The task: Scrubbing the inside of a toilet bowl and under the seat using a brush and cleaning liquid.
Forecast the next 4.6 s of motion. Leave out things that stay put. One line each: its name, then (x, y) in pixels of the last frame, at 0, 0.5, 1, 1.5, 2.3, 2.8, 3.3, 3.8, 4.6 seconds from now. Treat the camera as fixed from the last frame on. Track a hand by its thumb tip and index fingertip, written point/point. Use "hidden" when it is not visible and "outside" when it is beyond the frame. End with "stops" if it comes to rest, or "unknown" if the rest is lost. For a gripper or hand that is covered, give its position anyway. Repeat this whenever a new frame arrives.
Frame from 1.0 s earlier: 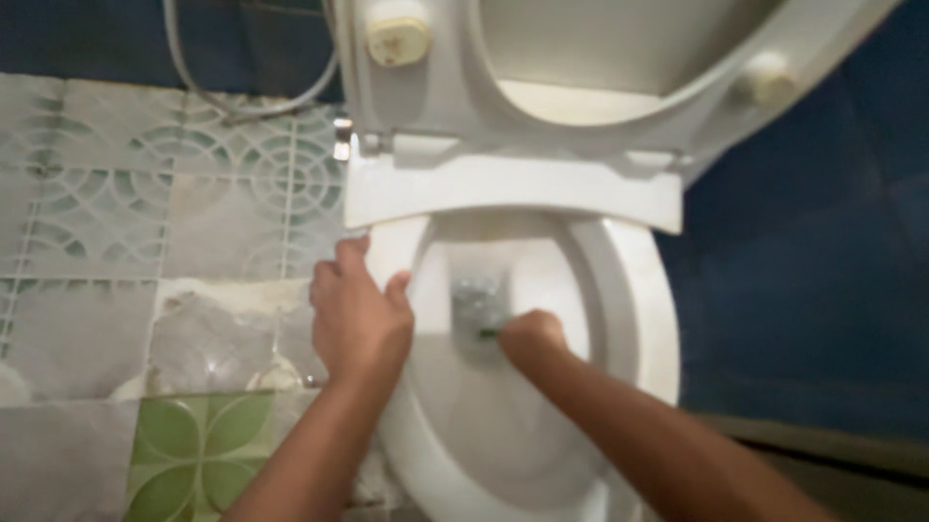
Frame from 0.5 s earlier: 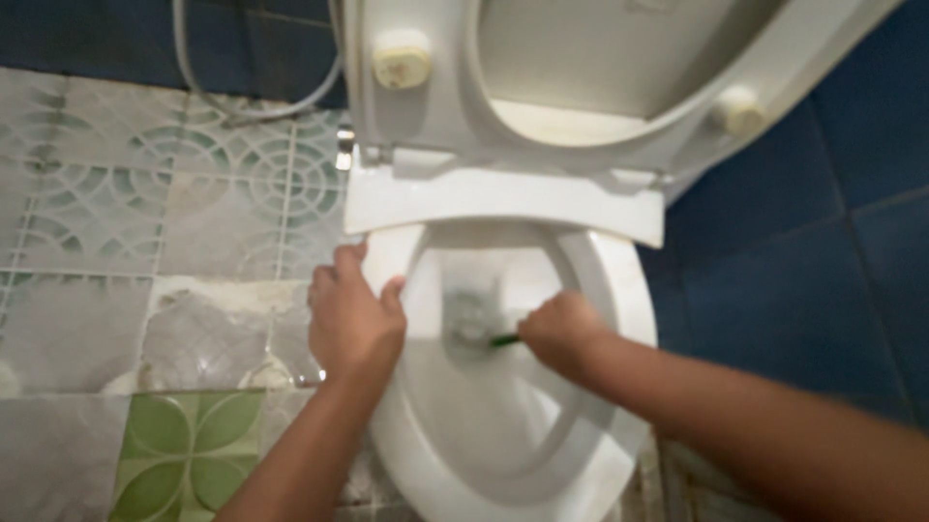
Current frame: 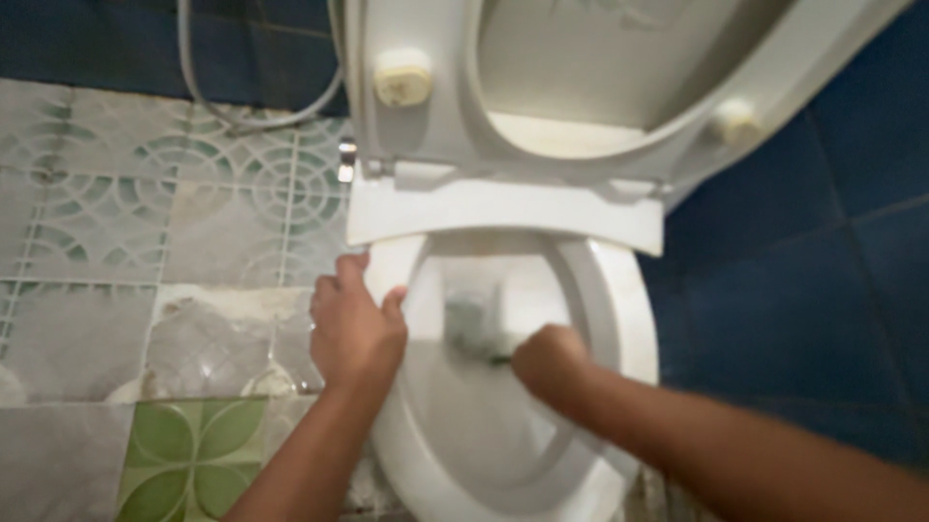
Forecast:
green-handled toilet brush: (501, 360) (491, 326) (466, 357) (478, 322) (454, 416) (450, 322) (441, 409) (451, 320) (446, 405)
left hand: (401, 293)/(362, 261) (400, 296)/(360, 263) (394, 301)/(356, 264) (390, 299)/(354, 257) (386, 304)/(354, 261) (383, 304)/(351, 260) (378, 308)/(345, 263) (375, 312)/(343, 264) (381, 318)/(344, 271)
right hand: (543, 376)/(549, 373) (522, 347)/(514, 349) (533, 421)/(504, 372) (502, 360)/(492, 346) (532, 462)/(484, 419) (478, 357)/(466, 330) (484, 439)/(457, 410) (480, 328)/(480, 305) (496, 438)/(463, 421)

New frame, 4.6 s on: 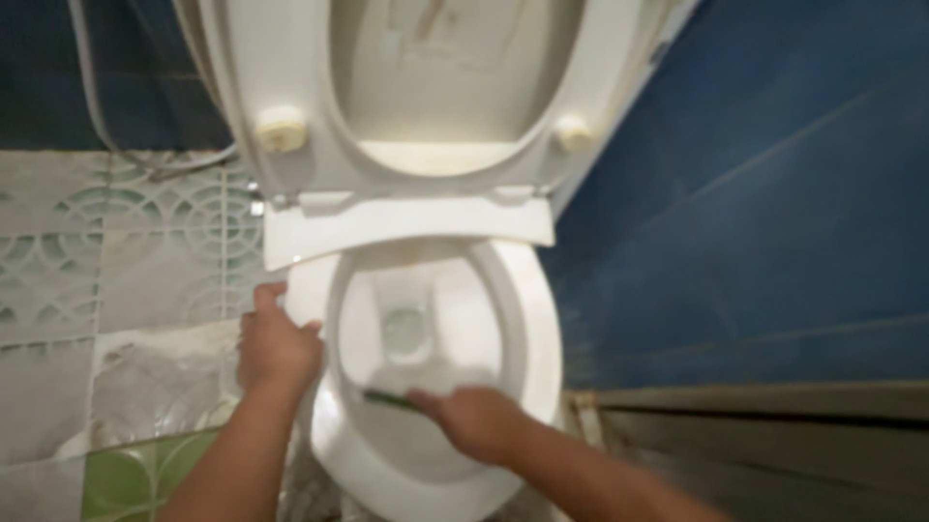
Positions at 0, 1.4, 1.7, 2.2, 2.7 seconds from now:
green-handled toilet brush: (388, 399) (406, 386) (487, 431) (428, 407) (525, 380)
left hand: (318, 330)/(277, 292) (324, 355)/(274, 324) (322, 353)/(267, 330) (322, 352)/(265, 334) (320, 351)/(264, 339)
right hand: (434, 420)/(406, 411) (434, 386)/(466, 403) (516, 419)/(545, 415) (458, 400)/(497, 407) (538, 350)/(554, 341)

